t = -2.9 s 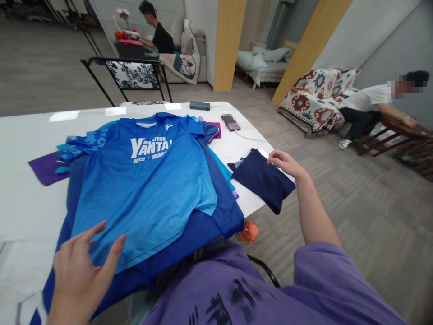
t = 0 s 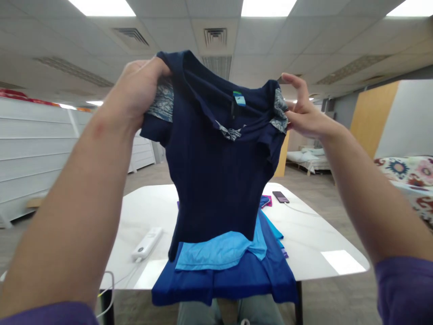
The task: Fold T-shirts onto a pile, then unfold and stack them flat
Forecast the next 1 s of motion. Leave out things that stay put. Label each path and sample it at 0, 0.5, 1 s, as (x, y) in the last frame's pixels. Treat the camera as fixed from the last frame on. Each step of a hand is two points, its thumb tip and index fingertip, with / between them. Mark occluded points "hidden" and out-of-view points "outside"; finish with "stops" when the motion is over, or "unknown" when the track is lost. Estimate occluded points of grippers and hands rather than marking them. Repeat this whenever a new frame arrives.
navy T-shirt with patterned shoulders: (218, 162) (223, 188) (225, 225)
right hand: (273, 119)/(278, 85) (263, 141)/(271, 133) (251, 177)/(250, 173)

